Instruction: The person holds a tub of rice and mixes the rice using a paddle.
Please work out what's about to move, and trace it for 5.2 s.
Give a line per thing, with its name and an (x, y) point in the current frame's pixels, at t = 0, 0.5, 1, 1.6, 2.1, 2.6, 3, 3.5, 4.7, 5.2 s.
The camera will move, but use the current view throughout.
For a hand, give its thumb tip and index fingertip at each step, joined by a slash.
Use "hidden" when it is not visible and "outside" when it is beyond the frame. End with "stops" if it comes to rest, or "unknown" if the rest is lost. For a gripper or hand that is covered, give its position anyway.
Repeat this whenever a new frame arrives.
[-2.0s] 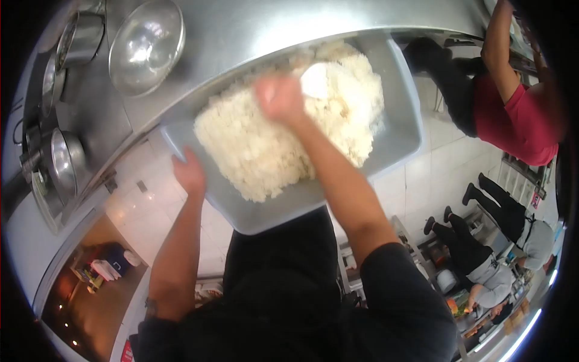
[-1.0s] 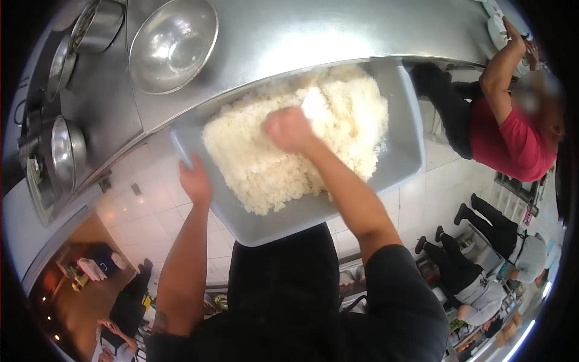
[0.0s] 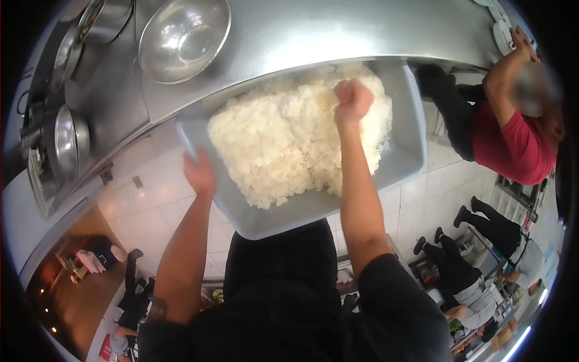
white plastic rice paddle: (340, 89) (306, 91) (311, 92) (315, 98) (281, 124) (287, 89) (307, 98) (297, 108) (322, 152) (337, 163)
left hand: (200, 146)/(196, 148) (199, 146)/(197, 148) (198, 147)/(194, 149) (200, 147)/(197, 151) (199, 143)/(195, 147) (199, 142)/(195, 147) (200, 146)/(197, 152) (200, 146)/(196, 151) (202, 145)/(193, 141) (247, 202)/(217, 176)
right hand: (354, 81)/(350, 97) (318, 91)/(321, 108) (351, 82)/(352, 107) (368, 70)/(363, 97) (260, 149)/(266, 152) (288, 80)/(296, 94) (360, 90)/(361, 118) (313, 89)/(334, 112) (343, 170)/(341, 159) (345, 172)/(346, 169)

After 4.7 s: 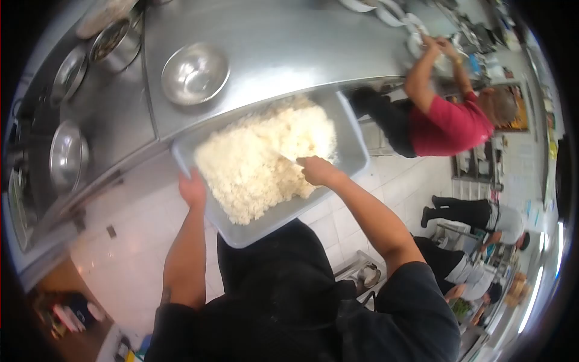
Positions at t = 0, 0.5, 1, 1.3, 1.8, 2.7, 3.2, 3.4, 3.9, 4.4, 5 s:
white plastic rice paddle: (288, 160) (301, 172) (290, 181) (279, 191) (302, 178) (283, 190) (294, 162) (290, 162) (312, 161) (292, 166) (294, 157)
left hand: (194, 165)/(184, 165) (233, 212)/(208, 189) (225, 205)/(195, 193) (213, 201)/(192, 194) stops
right hand: (306, 169)/(302, 164) (307, 177)/(308, 177) (288, 186)/(286, 184) (282, 211)/(286, 204) (314, 189)/(315, 181) (302, 198)/(289, 181) (312, 164)/(302, 157) (302, 170)/(292, 158) (339, 168)/(323, 154) (290, 174)/(290, 164) (309, 158)/(304, 151)

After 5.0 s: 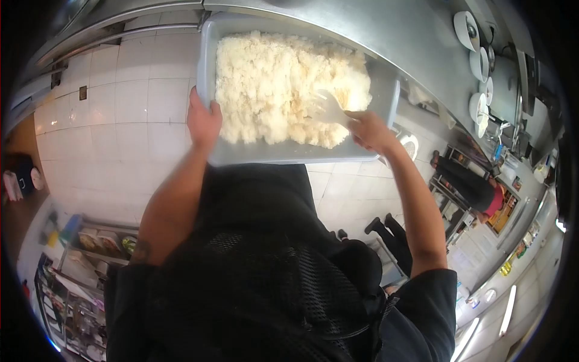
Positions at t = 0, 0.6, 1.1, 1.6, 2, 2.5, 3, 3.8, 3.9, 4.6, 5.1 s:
white plastic rice paddle: (333, 110) (313, 114) (304, 102) (323, 129) (306, 125) (344, 117) (325, 120) (339, 130) stops
left hand: (213, 101)/(195, 86) (212, 100)/(194, 84) (213, 101)/(196, 85) (211, 100)/(193, 85) (210, 99)/(191, 84) (211, 100)/(193, 85) (213, 100)/(196, 85) (176, 140)/(175, 144) (179, 136)/(177, 138) (313, 144)/(312, 157) (327, 178)/(317, 165)
right hand: (350, 122)/(345, 111) (313, 131)/(317, 118) (319, 107)/(319, 109) (347, 143)/(338, 123) (316, 144)/(316, 120) (365, 133)/(360, 114) (322, 135)/(324, 121) (306, 190)/(295, 183) (311, 189)/(299, 181) (359, 205)/(336, 173) (326, 180)/(308, 163)

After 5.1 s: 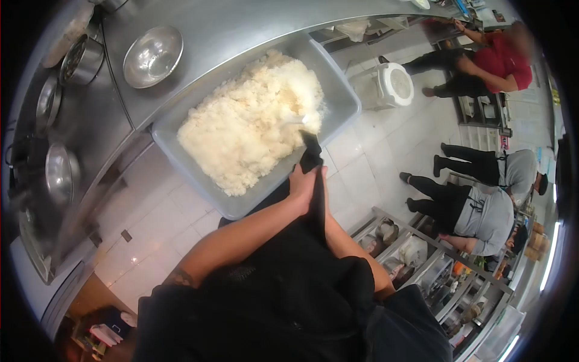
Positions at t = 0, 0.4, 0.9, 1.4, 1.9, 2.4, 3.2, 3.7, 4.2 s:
white plastic rice paddle: (300, 119) (300, 119) (292, 123) (269, 122) (292, 124) (271, 123) (263, 123) (237, 95) (252, 100)
left hand: (318, 164)/(309, 160) (333, 195)/(330, 188) (233, 163)/(228, 158) (194, 172)/(172, 168) (195, 169)/(170, 165) (194, 169)/(170, 167) (190, 170)/(168, 166) stops
right hand: (319, 166)/(302, 164) (341, 196)/(340, 186) (310, 128)/(308, 124) (276, 121)/(280, 127) (308, 125)/(307, 119) (283, 138)/(279, 123) (288, 130)/(281, 118) (257, 100)/(253, 98) (269, 89)/(264, 89)

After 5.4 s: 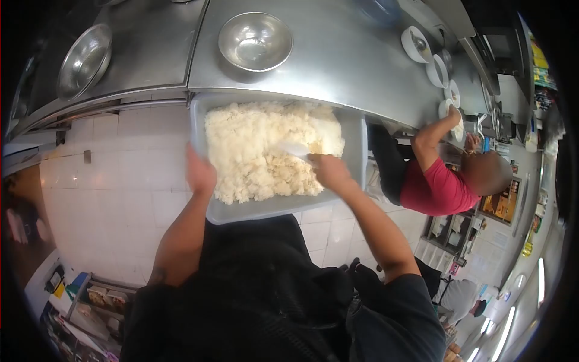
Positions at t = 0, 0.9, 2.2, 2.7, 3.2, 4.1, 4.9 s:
white plastic rice paddle: (296, 151) (281, 176) (271, 177) (278, 189) (244, 184) (285, 198) (264, 195)
right hand: (324, 164)/(317, 154) (298, 185)/(293, 177) (292, 186)/(285, 181) (297, 199)/(290, 186) (255, 197)/(255, 186) (308, 206)/(297, 196) (287, 198)/(275, 186)

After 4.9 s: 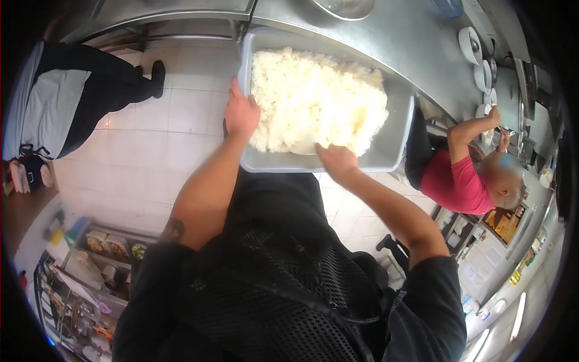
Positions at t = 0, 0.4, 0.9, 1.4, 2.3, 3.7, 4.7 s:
white plastic rice paddle: (308, 148) (319, 150) (324, 143) (337, 149) (318, 140) (347, 142) (326, 139)
right hand: (332, 156)/(321, 140) (353, 160)/(338, 146) (339, 155)/(333, 141) (347, 161)/(346, 159) (327, 151)/(327, 149) (355, 154)/(358, 160) (341, 158)/(336, 145)

